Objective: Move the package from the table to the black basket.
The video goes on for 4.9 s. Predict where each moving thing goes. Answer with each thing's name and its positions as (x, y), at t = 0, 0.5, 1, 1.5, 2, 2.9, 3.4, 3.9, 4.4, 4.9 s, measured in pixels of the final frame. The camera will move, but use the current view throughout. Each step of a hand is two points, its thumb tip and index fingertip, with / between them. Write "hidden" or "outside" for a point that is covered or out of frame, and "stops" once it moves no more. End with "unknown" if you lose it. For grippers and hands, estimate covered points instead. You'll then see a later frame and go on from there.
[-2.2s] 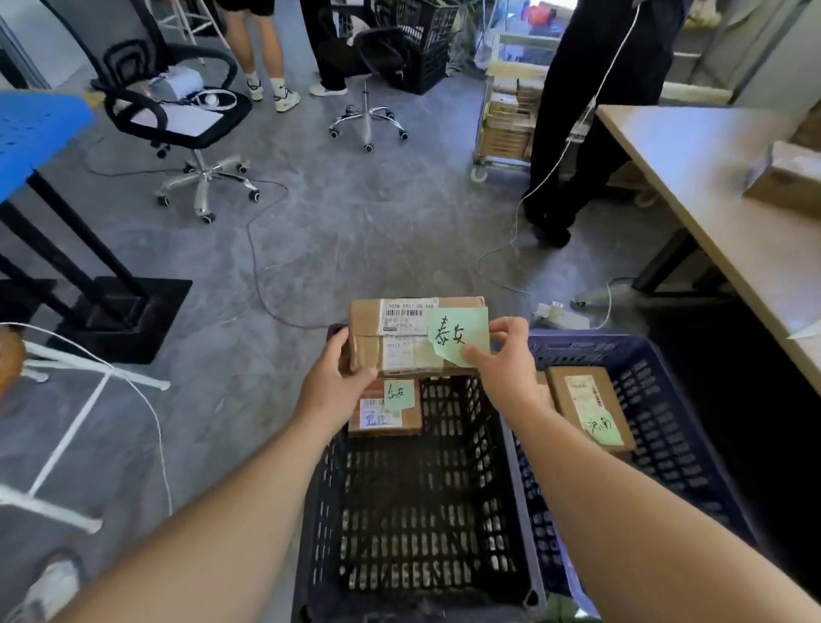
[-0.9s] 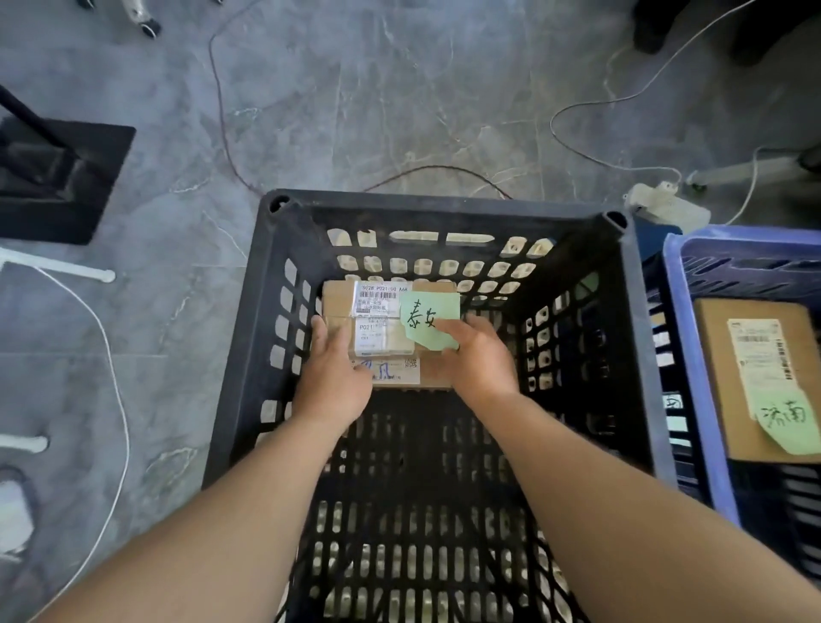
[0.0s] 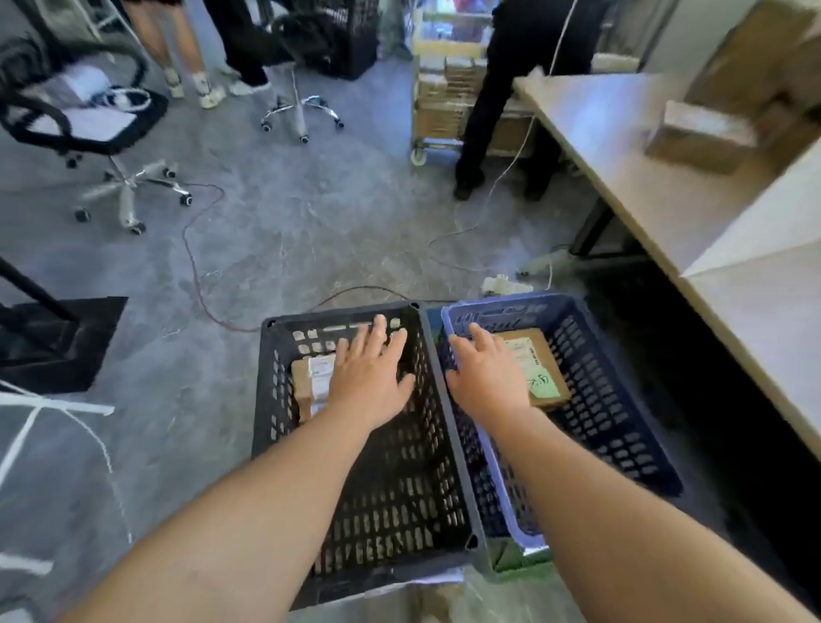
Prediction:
left hand: (412, 366)/(400, 318) (557, 422)/(559, 343) outside unknown
right hand: (451, 363)/(455, 328) (619, 461)/(649, 394) outside unknown

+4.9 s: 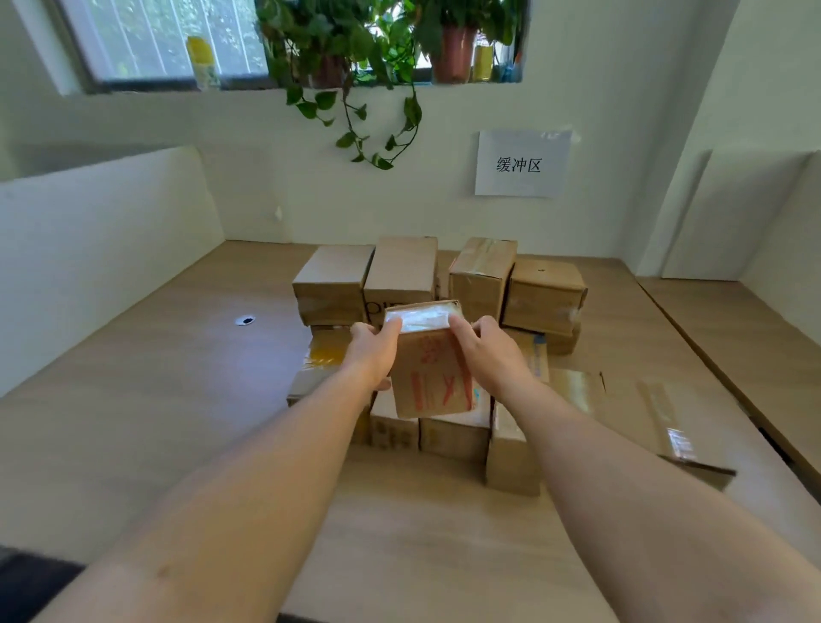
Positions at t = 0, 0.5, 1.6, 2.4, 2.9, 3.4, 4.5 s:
red-printed box with yellow note: (428, 360) (191, 436) outside hidden hidden hidden outside
left hand: (394, 317)/(377, 328) (128, 430)/(140, 408) outside unknown
right hand: (454, 311)/(463, 334) (204, 384)/(212, 403) outside outside unknown

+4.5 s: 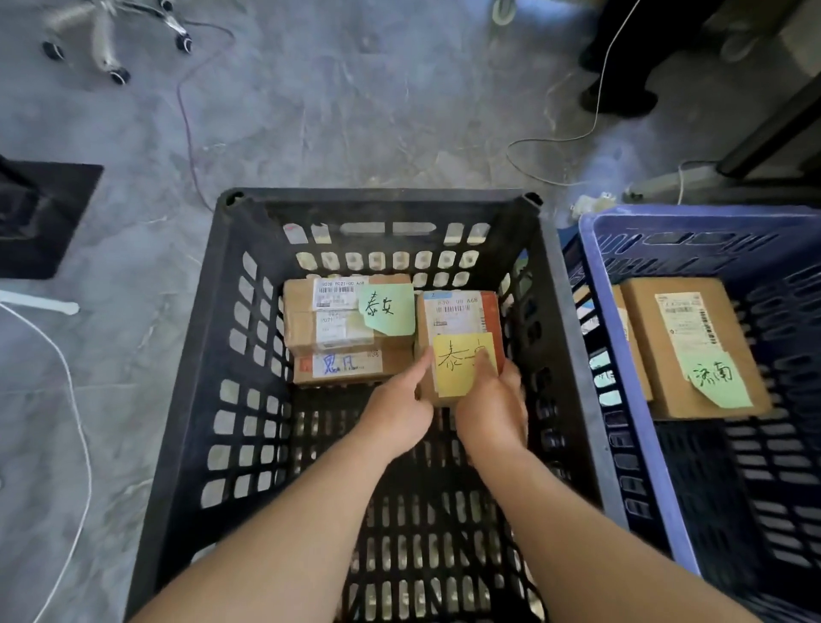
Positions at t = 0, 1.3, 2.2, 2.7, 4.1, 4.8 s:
red-printed box with yellow note: (459, 342) (434, 334) (434, 334) (434, 334) hidden hidden
left hand: (423, 397)/(428, 338) (339, 385)/(328, 336) unknown
right hand: (455, 364)/(474, 342) (414, 391)/(400, 328) unknown

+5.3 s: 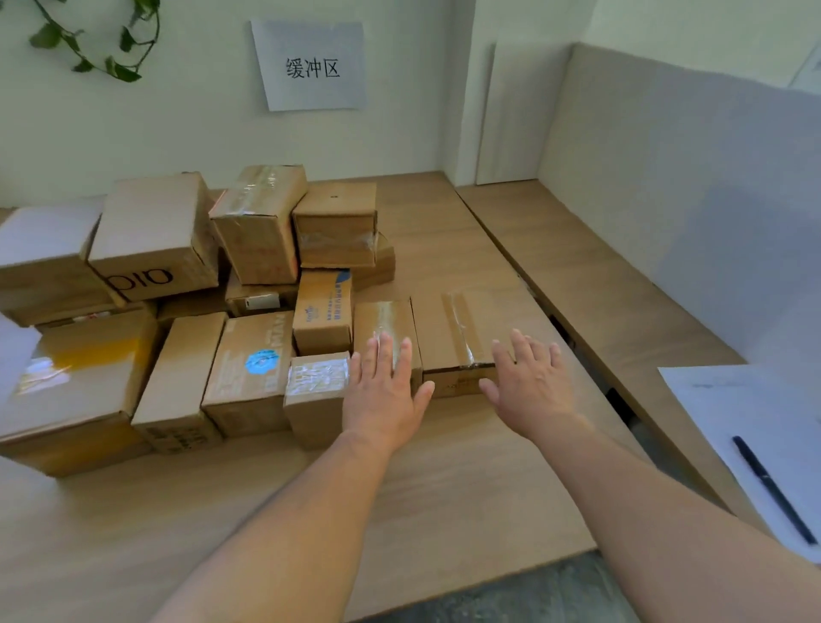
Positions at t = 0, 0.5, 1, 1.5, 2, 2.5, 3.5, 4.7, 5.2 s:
flat taped Beautycozy box with green note: (462, 338) (462, 338) (488, 325) (489, 321) (427, 299) (108, 518) outside hidden hidden
left hand: (427, 376)/(402, 331) (454, 373)/(422, 338) (477, 340)/(438, 319) (489, 353)/(437, 323) (409, 307)/(363, 297) outside unknown
right hand: (479, 376)/(494, 332) (493, 365)/(485, 337) (511, 336)/(523, 304) (511, 338)/(526, 309) (455, 272)/(470, 268) (76, 448)/(160, 380) outside unknown

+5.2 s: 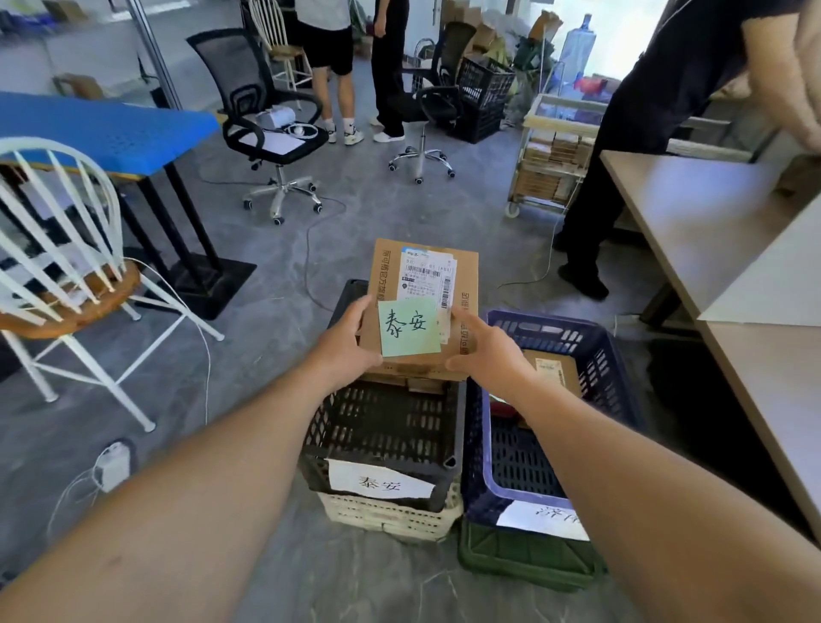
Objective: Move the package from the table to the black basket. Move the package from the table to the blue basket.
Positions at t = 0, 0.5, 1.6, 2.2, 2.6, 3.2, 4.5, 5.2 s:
flat taped Beautycozy box with green note: (421, 308) (399, 312) (374, 395) (365, 390) (362, 379) (362, 379) hidden hidden
left hand: (381, 359)/(367, 292) (369, 355)/(360, 304) (350, 420)/(355, 387) (345, 413)/(358, 388) (382, 379)/(387, 350) (455, 343)/(444, 301) outside unknown
right hand: (449, 360)/(454, 301) (423, 350)/(427, 307) (386, 427)/(396, 396) (382, 434)/(384, 400) (409, 390)/(417, 364) (472, 336)/(493, 308) outside unknown

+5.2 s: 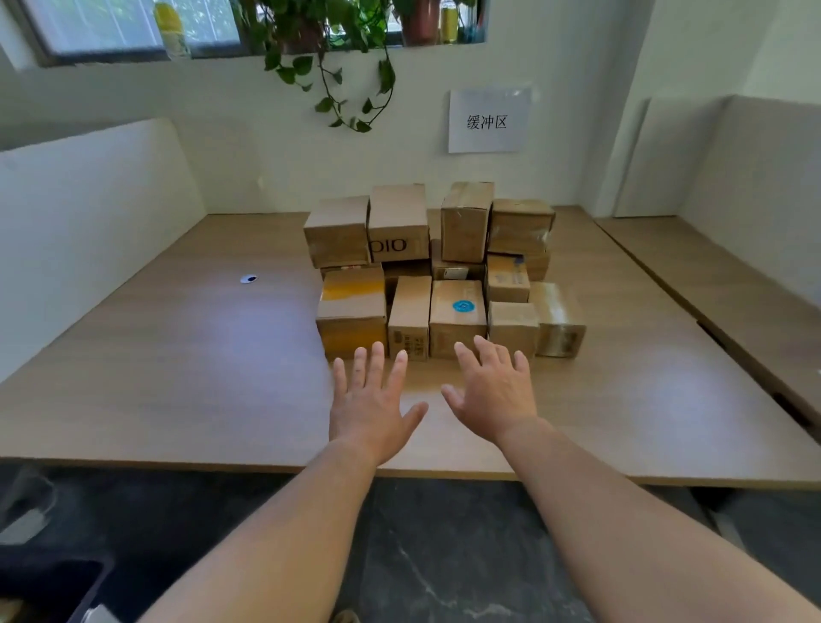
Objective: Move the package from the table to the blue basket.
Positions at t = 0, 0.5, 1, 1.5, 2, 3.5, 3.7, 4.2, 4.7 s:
larger plain cardboard box with green Jinan note: (337, 231) (337, 231) (337, 231) (337, 231) (340, 225) (179, 340) (139, 368) outside outside
left hand: (427, 396)/(402, 343) (391, 310)/(371, 270) (334, 241)/(320, 212) (322, 207)/(310, 191) (322, 230)/(303, 217) (135, 360)/(75, 311) (75, 390)/(30, 340) outside outside
right hand: (440, 381)/(456, 334) (406, 307)/(421, 272) (361, 235)/(375, 226) (356, 208)/(369, 213) (352, 228)/(371, 203) (214, 303)/(216, 266) (166, 334)/(160, 285) outside outside

